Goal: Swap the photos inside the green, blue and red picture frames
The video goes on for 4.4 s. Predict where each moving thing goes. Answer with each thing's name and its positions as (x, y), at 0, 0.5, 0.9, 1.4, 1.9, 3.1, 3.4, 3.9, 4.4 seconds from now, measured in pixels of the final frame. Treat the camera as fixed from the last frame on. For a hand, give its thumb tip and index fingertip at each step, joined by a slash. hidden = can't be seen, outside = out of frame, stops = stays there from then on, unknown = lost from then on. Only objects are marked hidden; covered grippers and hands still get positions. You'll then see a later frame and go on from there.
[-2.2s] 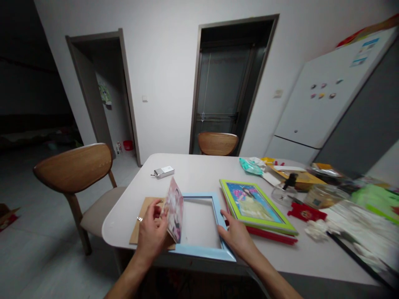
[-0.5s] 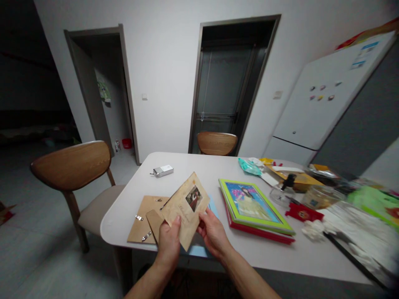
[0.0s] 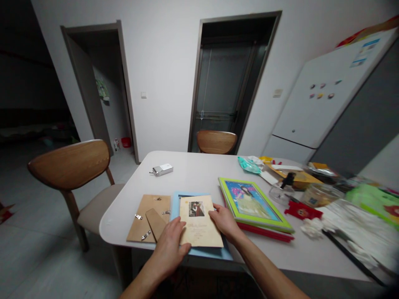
pink portrait photo: (199, 221) (195, 218) (191, 219) (198, 219) hidden hidden hidden hidden hidden
blue picture frame: (198, 224) (198, 224) (198, 224) (198, 224) (198, 224) (195, 220) (195, 221) (187, 216) (183, 216)
brown backing board with stand: (151, 218) (151, 218) (152, 221) (148, 218) (194, 219) (195, 218) (194, 219) (189, 216) (187, 217)
left hand: (187, 245)/(187, 224) (189, 240)/(193, 241) (147, 251)/(149, 225) (144, 244)/(145, 227) (191, 242)/(193, 229) (191, 254)/(189, 239) (190, 255)/(189, 238) stops
right hand: (211, 212)/(206, 205) (204, 212)/(207, 211) (193, 216)/(195, 205) (162, 242)/(158, 220) (215, 239)/(207, 226) (211, 212)/(209, 217) (208, 212)/(204, 213) (191, 196)/(192, 199) (191, 195)/(191, 196)

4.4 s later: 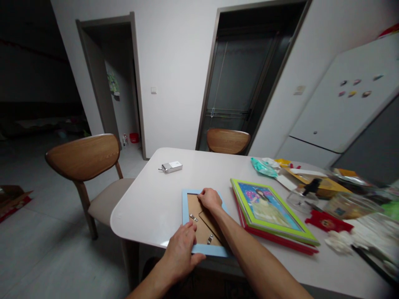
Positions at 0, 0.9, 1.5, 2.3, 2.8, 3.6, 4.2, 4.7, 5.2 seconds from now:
pink portrait photo: hidden hidden hidden hidden (358, 194) (357, 199) (318, 194) stops
blue picture frame: (204, 220) (211, 223) (218, 224) (292, 210) (361, 197) (323, 201) (287, 189) (299, 199) (299, 199)
right hand: (201, 195)/(201, 196) (195, 218)/(192, 219) (219, 249)/(207, 246) (248, 228)/(233, 227) (298, 196)/(294, 187) (306, 217)/(294, 211) (290, 203)/(283, 200) (292, 203)/(293, 197) (247, 187)/(246, 170)

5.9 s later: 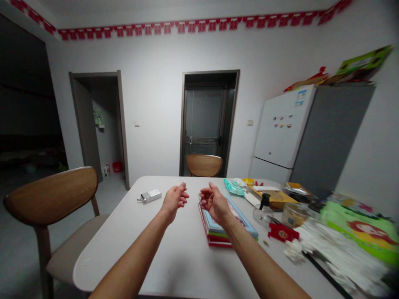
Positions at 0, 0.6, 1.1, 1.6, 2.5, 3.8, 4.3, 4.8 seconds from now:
blue picture frame: (228, 218) (228, 218) (229, 212) (182, 228) (169, 248) (191, 261) (189, 261) (192, 257)
brown backing board with stand: hidden hidden hidden (181, 222) (169, 247) (190, 260) (188, 259) (193, 252)
green picture frame: (221, 234) (221, 234) (221, 234) (221, 234) (218, 212) (188, 199) stops
red picture frame: (221, 243) (221, 243) (221, 243) (221, 243) (222, 236) (189, 215) stops
left hand: (187, 181)/(187, 188) (193, 183)/(199, 204) (218, 219)/(218, 220) (180, 224)/(182, 223) (150, 256)/(153, 240) (171, 267)/(170, 243) (170, 265)/(170, 242) (171, 263)/(172, 242)
right hand: (208, 181)/(203, 190) (235, 183)/(234, 202) (248, 216)/(246, 218) (187, 257)/(177, 233) (233, 240)/(235, 223) (195, 240)/(193, 239) (186, 233)/(184, 230) (175, 255)/(176, 255)

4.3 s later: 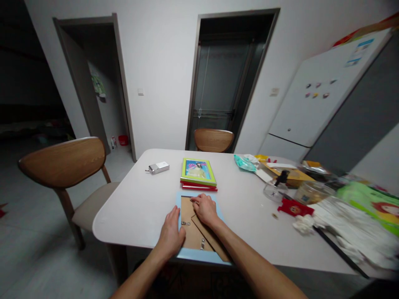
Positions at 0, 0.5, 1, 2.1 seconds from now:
right hand: (195, 203)/(192, 199) (184, 220)/(184, 220) (204, 245)/(194, 240) (214, 218)/(211, 214)

